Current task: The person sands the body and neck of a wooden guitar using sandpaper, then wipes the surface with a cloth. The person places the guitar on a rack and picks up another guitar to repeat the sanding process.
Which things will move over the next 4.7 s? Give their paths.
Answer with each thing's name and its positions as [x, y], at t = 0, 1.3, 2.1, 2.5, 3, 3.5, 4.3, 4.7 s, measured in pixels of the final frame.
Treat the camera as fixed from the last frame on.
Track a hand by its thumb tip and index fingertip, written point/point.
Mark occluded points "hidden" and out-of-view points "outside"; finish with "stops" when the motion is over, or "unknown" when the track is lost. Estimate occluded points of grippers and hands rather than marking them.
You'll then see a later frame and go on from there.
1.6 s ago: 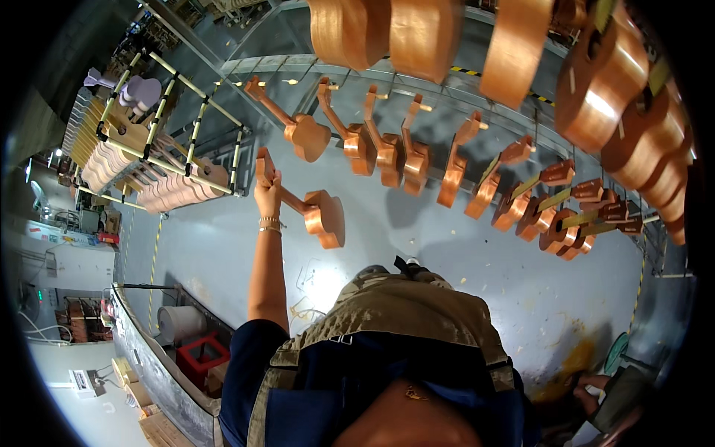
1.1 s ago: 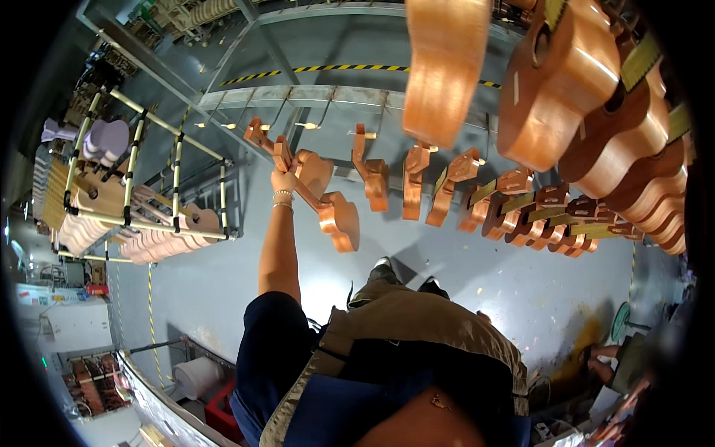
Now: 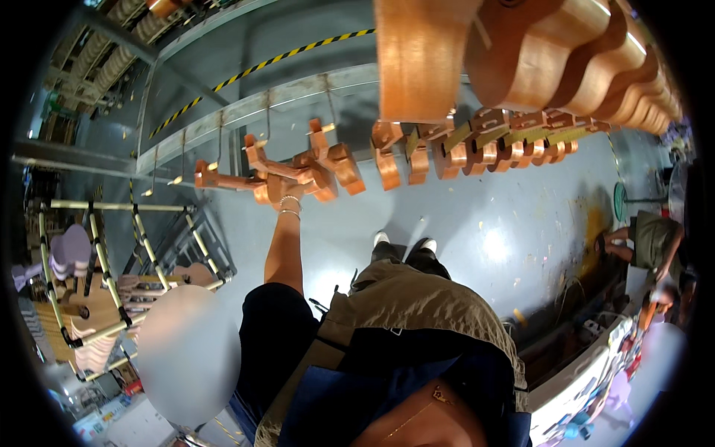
wooden guitar with taped fretboard: [257, 187] [578, 302] [607, 343] [605, 354] [609, 363] [601, 367] [628, 393] [628, 388]
left hand: [305, 173]/[284, 165] [599, 241]/[592, 252] [649, 280]/[644, 291] [631, 330]/[628, 332] [634, 345]/[633, 342] [626, 379]/[628, 373] [648, 367]/[643, 371] [646, 369]/[642, 370]
right hand: [462, 298]/[462, 300] [516, 336]/[512, 334] [568, 393]/[569, 380] [568, 400]/[569, 387] [579, 398]/[573, 396] [571, 378]/[568, 383] [568, 381]/[568, 383] [568, 389]/[571, 391]

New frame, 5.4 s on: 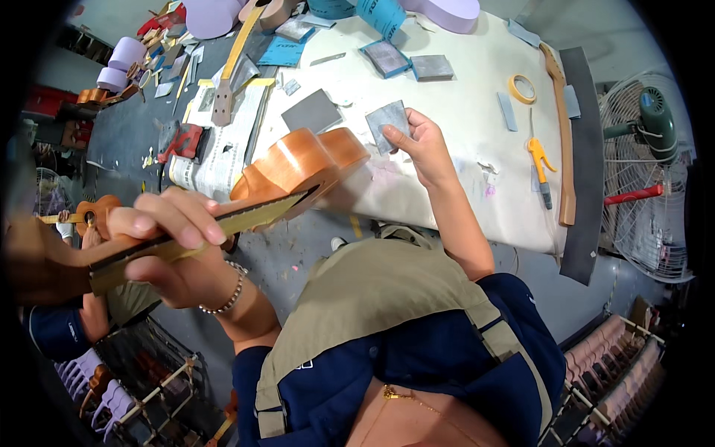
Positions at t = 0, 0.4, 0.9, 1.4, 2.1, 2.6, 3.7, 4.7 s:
wooden guitar with taped fretboard: [268, 188] [248, 236] [259, 250] [288, 236] [280, 232] [279, 219] [272, 228] [279, 249]
worn gray sandpaper square: [389, 125] [329, 187] [319, 186] [324, 183] [304, 172] [309, 163] [320, 175] [310, 180]
left hand: [132, 284]/[151, 218] [178, 362]/[185, 275] [173, 361]/[198, 278] [162, 346]/[190, 265] [151, 336]/[183, 262] [137, 313]/[186, 239] [130, 313]/[185, 245] [153, 345]/[196, 271]
right hand: [387, 126]/[384, 114] [331, 192]/[333, 160] [307, 191]/[320, 157] [315, 189]/[323, 155] [297, 184]/[301, 147] [302, 179]/[310, 150] [306, 186]/[314, 152] [308, 190]/[312, 160]

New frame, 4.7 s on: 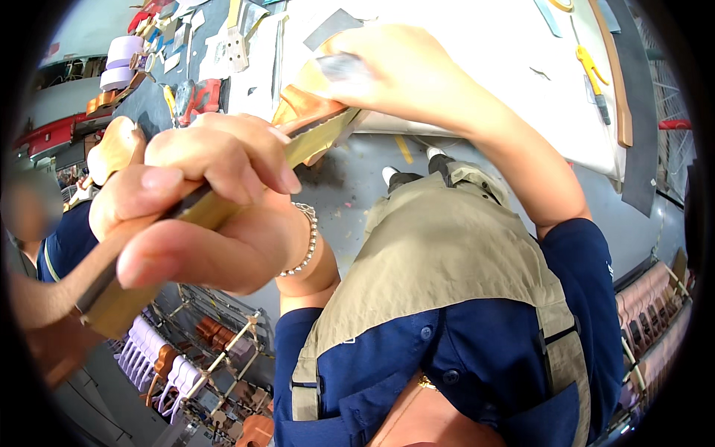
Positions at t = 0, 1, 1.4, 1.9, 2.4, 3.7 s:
wooden guitar with taped fretboard: [299, 115] [305, 107] [310, 100] [314, 103] [323, 103] [320, 93]
worn gray sandpaper square: [344, 72] [337, 64] [342, 60] [399, 63] [340, 72] [348, 64]
left hand: [123, 309]/[151, 165] [119, 307]/[173, 145] [122, 308]/[170, 152] [129, 317]/[168, 163] [138, 328]/[184, 167] [129, 314]/[183, 146]
right hand: [345, 91]/[344, 60] [331, 80]/[347, 56] [327, 82]/[348, 59] [370, 87]/[372, 67] [344, 88]/[357, 64] [336, 83]/[350, 57]

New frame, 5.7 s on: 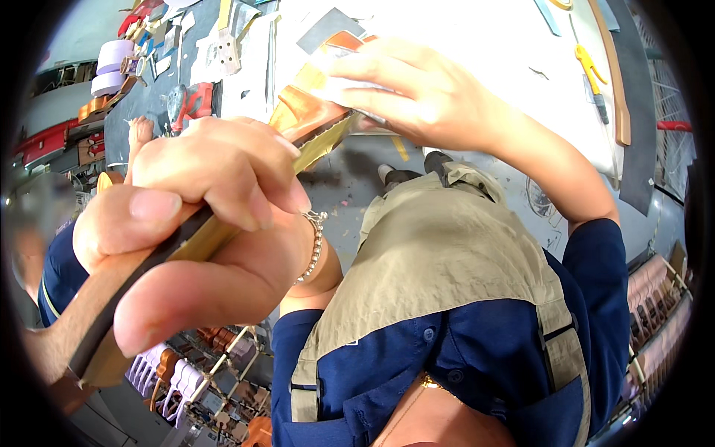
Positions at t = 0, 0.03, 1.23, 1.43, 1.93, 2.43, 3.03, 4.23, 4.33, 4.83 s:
wooden guitar with taped fretboard: [299, 121] [302, 119] [289, 123] [306, 121] [325, 122] [324, 120] [328, 136] [264, 135] [254, 145] [251, 152]
worn gray sandpaper square: [355, 85] [354, 84] [356, 75] [364, 75] [350, 68] [372, 73] [359, 71] [401, 83] [428, 69] [453, 94]
left hand: [127, 364]/[152, 208] [128, 364]/[154, 206] [125, 367]/[144, 192] [135, 372]/[161, 199] [141, 369]/[175, 206] [149, 381]/[189, 217] [161, 389]/[185, 232] [106, 314]/[126, 175] [99, 304]/[114, 168] [134, 319]/[114, 207]
right hand: [374, 116]/[355, 93] [373, 114]/[353, 91] [346, 88]/[343, 53] [354, 102]/[357, 74] [347, 97]/[344, 68] [354, 102]/[353, 71] [349, 101]/[351, 71] [380, 94]/[386, 73] [393, 88]/[395, 70] [433, 104]/[434, 88]

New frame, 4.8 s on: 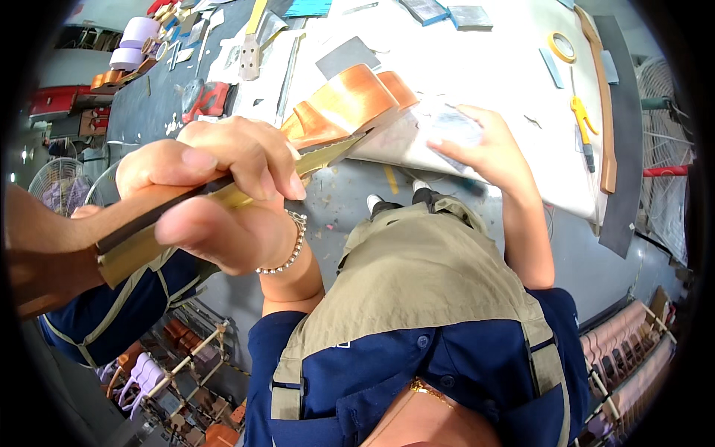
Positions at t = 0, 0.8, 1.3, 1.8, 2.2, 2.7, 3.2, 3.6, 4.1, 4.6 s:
wooden guitar with taped fretboard: [315, 134] [419, 89] [369, 104] [316, 101] [291, 85] [381, 65] [384, 87] [368, 77] [348, 74] [326, 86]
worn gray sandpaper square: [452, 132] [509, 129] [483, 118] [379, 78] [364, 78] [432, 44] [416, 47] [398, 40] [419, 63] [530, 37]
left hand: [161, 251]/[180, 144] [103, 52]/outside [108, 48]/[112, 34] [87, 194]/[100, 129] [85, 182]/[98, 123] [92, 192]/[104, 134] [125, 295]/[117, 249] [111, 273]/[114, 231] [109, 278]/[116, 247] [103, 261]/[110, 247]
right hand: [434, 138]/[436, 125] [506, 121]/[506, 118] [477, 117]/[482, 101] [368, 91]/[373, 62] [348, 81]/[358, 61] [451, 31]/[431, 38] [437, 60]/[426, 29] [420, 45]/[416, 3] [432, 60]/[429, 51] [474, 63]/[488, 55]

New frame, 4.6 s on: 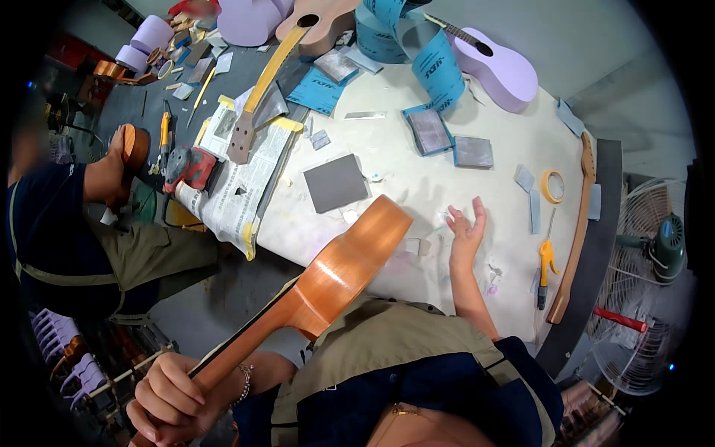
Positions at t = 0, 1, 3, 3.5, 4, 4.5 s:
wooden guitar with taped fretboard: [307, 299] [304, 268] [368, 429] [365, 410] [358, 418] [355, 404]
small folded sandpaper piece: [320, 140] [320, 140] [373, 281] [370, 280] [361, 277] [364, 284]
left hand: [162, 440]/[160, 428] [126, 400]/[114, 382] outside outside/[210, 422] outside outside/[229, 433]
right hand: [458, 212]/[475, 199] [379, 162]/[376, 157] [362, 261]/[375, 251] [358, 257]/[377, 257] [354, 259]/[363, 260] [357, 266]/[374, 266]

